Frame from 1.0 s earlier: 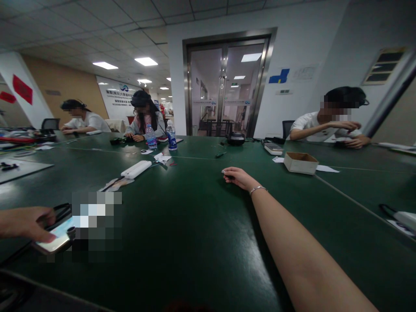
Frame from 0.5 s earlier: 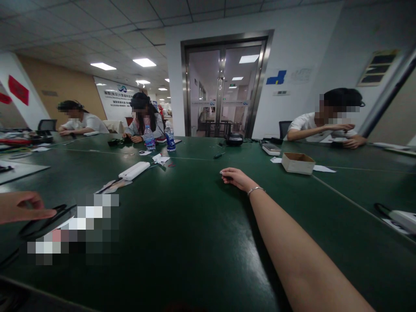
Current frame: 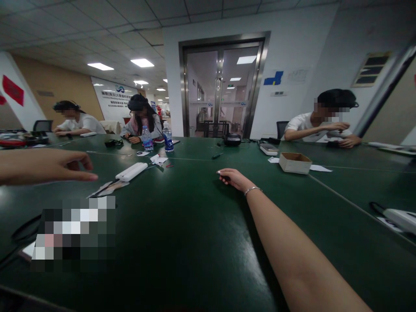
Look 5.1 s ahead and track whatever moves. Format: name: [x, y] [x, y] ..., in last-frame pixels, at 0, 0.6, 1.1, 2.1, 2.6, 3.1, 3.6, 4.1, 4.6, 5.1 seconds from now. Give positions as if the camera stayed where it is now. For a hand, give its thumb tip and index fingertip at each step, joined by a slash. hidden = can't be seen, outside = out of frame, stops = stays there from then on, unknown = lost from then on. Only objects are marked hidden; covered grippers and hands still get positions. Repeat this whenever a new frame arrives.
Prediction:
small black clip: [63, 241] [63, 241] [63, 241] [63, 241] [89, 230] [110, 222] [126, 192] [124, 192] stops

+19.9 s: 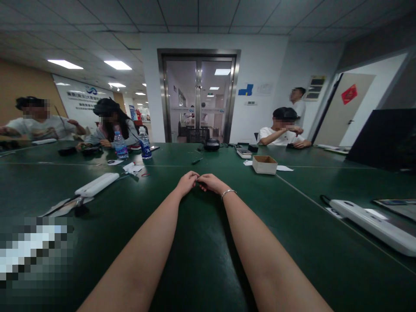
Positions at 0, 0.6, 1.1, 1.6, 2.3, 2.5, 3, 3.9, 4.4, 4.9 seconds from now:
small black clip with metal handles: [197, 180] [198, 180] [198, 180] [198, 179] [198, 180] [198, 180] [198, 179] [197, 179] [208, 192] [249, 213]
left hand: [197, 177]/[199, 176] [196, 177]/[200, 177] [196, 178]/[200, 177] [197, 176]/[200, 177] [197, 178]/[200, 176] [198, 176]/[199, 176] [198, 176]/[199, 176] [198, 176]/[198, 176] [203, 176]/[202, 176] [152, 187]/[152, 186]
right hand: [196, 180]/[198, 183] [197, 180]/[198, 183] [197, 180]/[197, 183] [197, 179]/[197, 182] [198, 180]/[199, 183] [198, 179]/[199, 183] [197, 180]/[199, 182] [197, 184]/[197, 182] [204, 190]/[206, 185] [250, 209]/[248, 207]

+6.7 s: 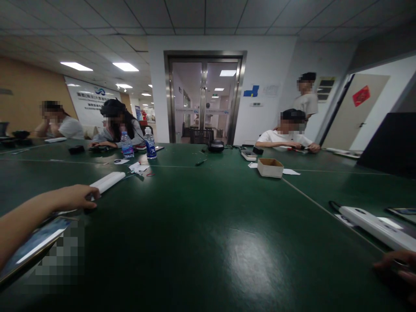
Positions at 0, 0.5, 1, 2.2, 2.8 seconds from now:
small black clip: [89, 205] [106, 205] [157, 198] [201, 184] [201, 183]
left hand: [94, 203]/[98, 201] [107, 201]/[109, 200] [162, 197]/[160, 194] [203, 180]/[200, 181] [202, 179]/[200, 180]

